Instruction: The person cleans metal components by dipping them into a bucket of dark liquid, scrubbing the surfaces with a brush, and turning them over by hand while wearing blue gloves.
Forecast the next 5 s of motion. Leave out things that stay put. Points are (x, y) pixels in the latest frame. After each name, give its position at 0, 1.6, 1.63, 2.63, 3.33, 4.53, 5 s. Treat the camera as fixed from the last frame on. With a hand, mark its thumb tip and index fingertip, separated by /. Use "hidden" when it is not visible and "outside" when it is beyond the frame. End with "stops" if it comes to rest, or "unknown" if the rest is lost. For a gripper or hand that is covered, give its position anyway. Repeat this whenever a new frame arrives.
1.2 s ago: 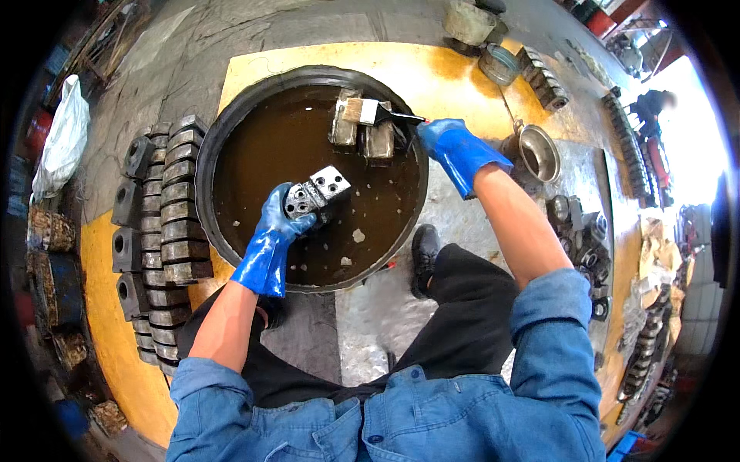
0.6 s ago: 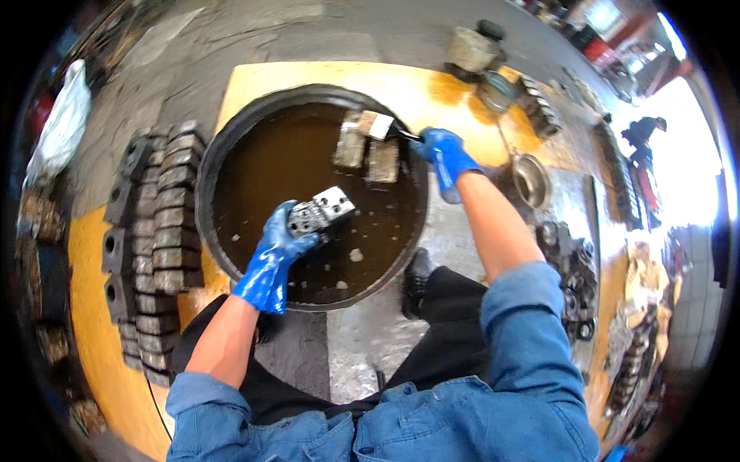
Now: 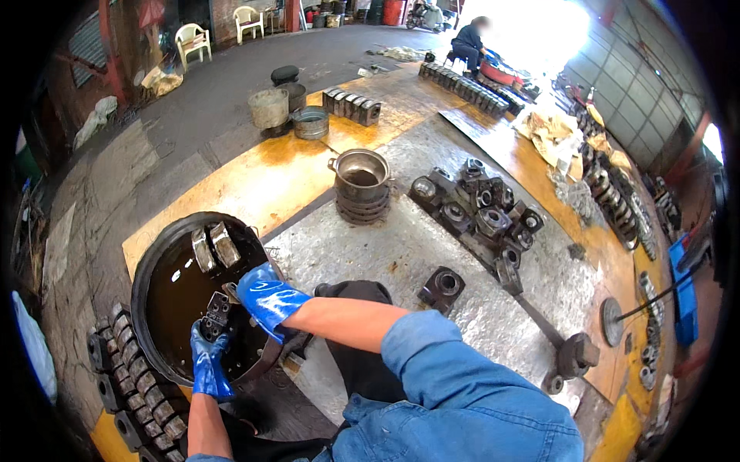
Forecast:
paintbrush with red-tipped black handle: (235, 292) (246, 303) (245, 302) (237, 310) (204, 313) (206, 302) (222, 305)
left hand: (222, 336)/(202, 321) (223, 336)/(197, 315) (224, 336)/(198, 315) (205, 342)/(187, 323) (223, 347)/(193, 321) (222, 345)/(194, 322) (223, 346)/(197, 329)
right hand: (239, 301)/(247, 299) (247, 303)/(251, 302) (248, 302)/(251, 302) (240, 313)/(243, 306) (204, 313)/(201, 307) (201, 299)/(205, 295) (209, 294)/(224, 296)

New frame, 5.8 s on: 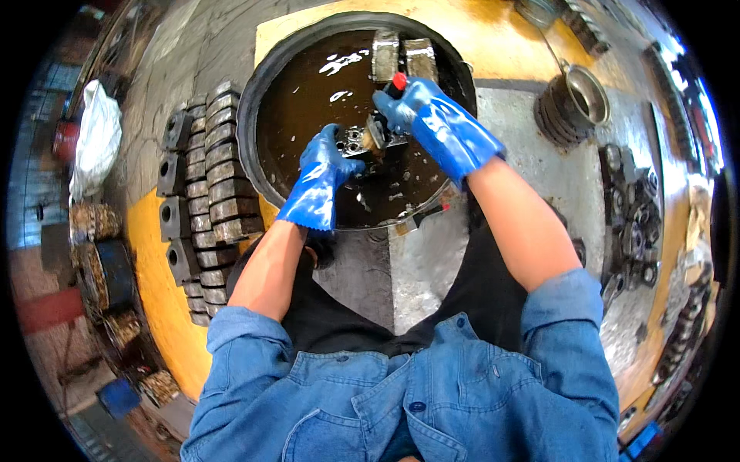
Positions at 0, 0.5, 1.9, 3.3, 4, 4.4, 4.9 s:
metal block with drilled holes: (368, 139) (369, 145) (354, 132) (333, 152) (336, 147) stops
paintbrush with red-tipped black handle: (382, 119) (398, 115) (397, 118) (354, 123) (357, 168) (378, 120) (362, 118)
left hand: (362, 164)/(337, 129) (358, 172)/(340, 138) (349, 143)/(334, 137) (300, 139)/(320, 136) (309, 142)/(326, 143) (321, 154)/(326, 146) (312, 157)/(318, 151)
right hand: (375, 101)/(394, 109) (395, 92)/(410, 99) (391, 113)/(397, 109) (355, 116)/(355, 116) (353, 172)/(350, 168) (380, 110)/(381, 112) (359, 125)/(360, 120)

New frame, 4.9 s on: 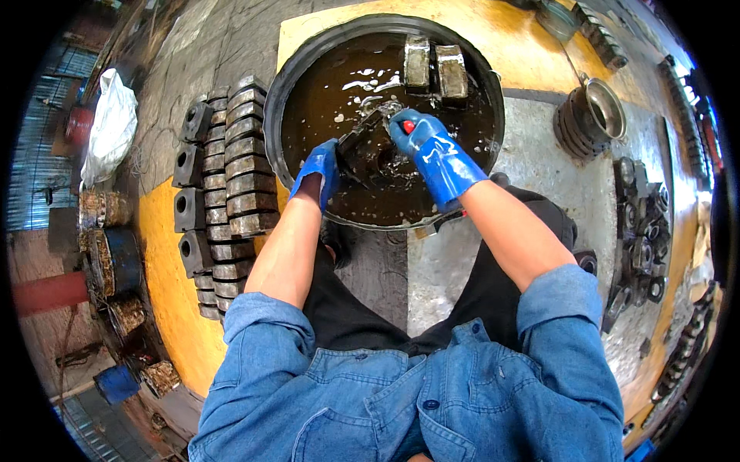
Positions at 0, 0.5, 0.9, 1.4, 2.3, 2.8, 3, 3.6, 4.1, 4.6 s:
metal block with drilled holes: (364, 143) (366, 141) (365, 149) (367, 142) (384, 144) (408, 146) (405, 154) stops
paintbrush with red-tipped black handle: (394, 120) (370, 196) (382, 130) (408, 162) (410, 99) (428, 114) (416, 119) (400, 136) (427, 115) (394, 137)
left hand: (341, 155)/(347, 150) (344, 155)/(348, 151) (342, 149)/(350, 151) (343, 140)/(355, 148) (373, 143)/(371, 146) (399, 168)/(379, 130) (393, 178)/(369, 129) (397, 175)/(367, 122) (394, 174)/(368, 125) (391, 175)/(359, 126)
right hand: (391, 127)/(393, 122) (388, 210)/(380, 205) (391, 136)/(387, 127) (404, 175)/(413, 174) (414, 86)/(412, 90) (430, 96)/(432, 100) (418, 102)/(418, 109) (402, 125)/(400, 122) (427, 108)/(430, 108) (398, 115)/(405, 120)

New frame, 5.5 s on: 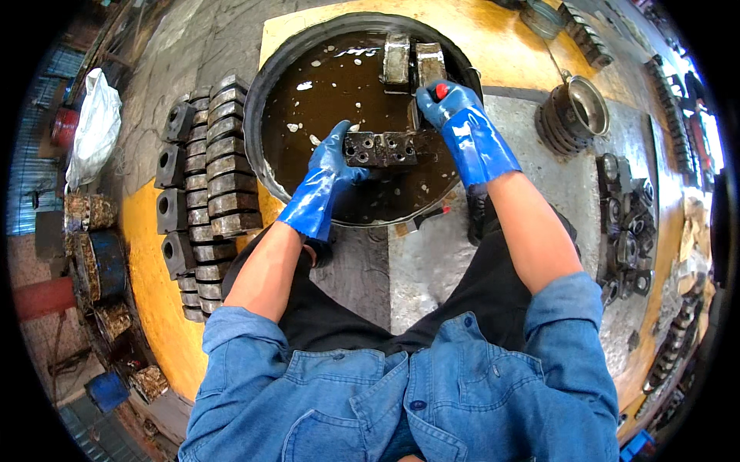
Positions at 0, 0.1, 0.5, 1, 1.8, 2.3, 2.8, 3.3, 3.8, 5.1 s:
paintbrush with red-tipped black handle: (421, 110) (424, 118) (400, 120) (404, 127) (381, 152) (379, 149) (386, 132) (383, 129) (400, 144) (425, 116)
right hand: (417, 95)/(425, 98) (417, 111)/(425, 112) (407, 120)/(404, 109) (417, 132)/(411, 122) (402, 175)/(392, 166) (395, 171)/(388, 162) (396, 151)/(388, 139) (394, 131)/(388, 122) (409, 148)/(408, 144) (423, 112)/(425, 107)

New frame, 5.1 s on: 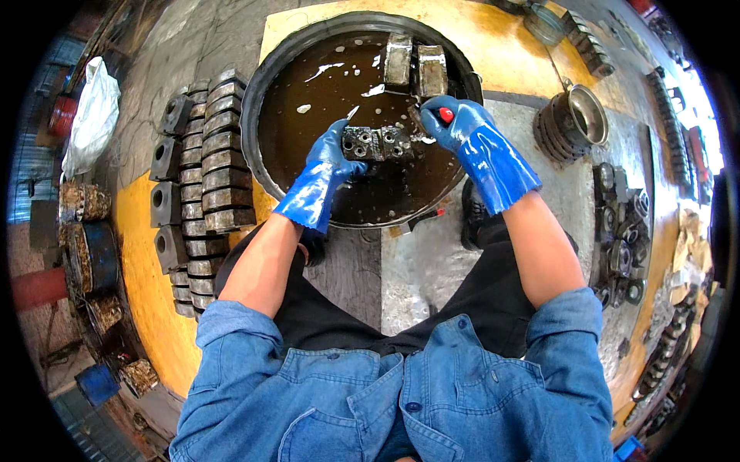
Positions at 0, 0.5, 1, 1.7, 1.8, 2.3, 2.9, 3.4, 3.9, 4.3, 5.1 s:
metal block with drilled holes: (377, 144) (377, 147) (379, 144) (370, 148) (375, 147) (376, 132) (366, 136) (363, 144) (358, 140) (370, 153) (382, 125)
paintbrush with red-tipped black handle: (424, 119) (369, 121) (386, 106) (391, 147) (409, 148) (438, 116) (437, 106) (434, 103) (430, 117) (434, 111) (442, 101)
left hand: (360, 168)/(344, 123) (365, 167)/(337, 118) (364, 168)/(336, 119) (364, 173)/(340, 125) (364, 172)/(341, 124) (360, 151)/(343, 110) (347, 125)/(349, 121) (341, 134)/(344, 130) (355, 143)/(363, 141) (352, 159)/(359, 149) (361, 105)/(372, 110)
right hand: (423, 115)/(425, 110) (379, 112)/(377, 111) (391, 94)/(393, 93) (393, 131)/(398, 140) (418, 120)/(421, 133) (431, 108)/(437, 115) (432, 99)/(441, 105) (432, 108)/(435, 115) (430, 111)/(433, 112) (436, 103)/(440, 102) (448, 93)/(452, 92)

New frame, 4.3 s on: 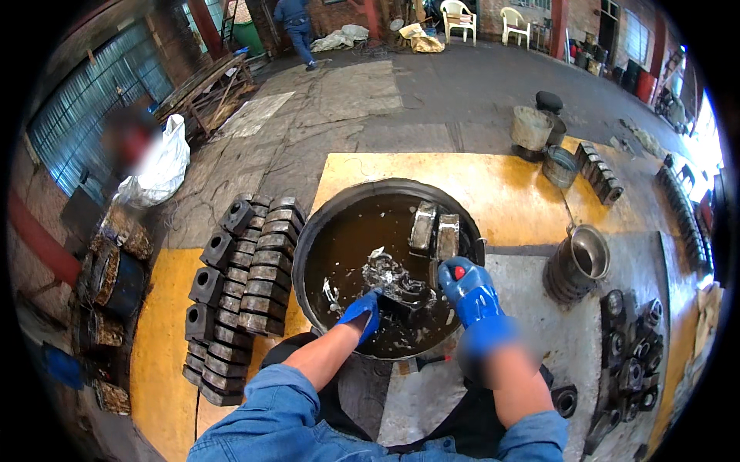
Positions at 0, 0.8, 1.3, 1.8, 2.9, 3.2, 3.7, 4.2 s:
metal block with drilled holes: (394, 300) (407, 279) (415, 267) (411, 270) (407, 278) (385, 310) (394, 268) (404, 261)
paintbrush with red-tipped black handle: (442, 274) (449, 266) (466, 259) (462, 258) (458, 261) (460, 260) (466, 254) (476, 256)
left hand: (379, 303)/(386, 295) (393, 259)/(401, 265) (410, 264)/(410, 270) (411, 265)/(422, 269) (405, 304)/(398, 287) (403, 290)/(405, 282) (405, 257)/(397, 249) (393, 220)/(394, 208)
right hand: (443, 268)/(448, 267) (453, 260)/(459, 258) (466, 253)/(470, 251) (461, 253)/(466, 251) (452, 257)/(458, 260) (460, 259)/(465, 260) (461, 257)/(465, 265) (489, 265)/(497, 252)

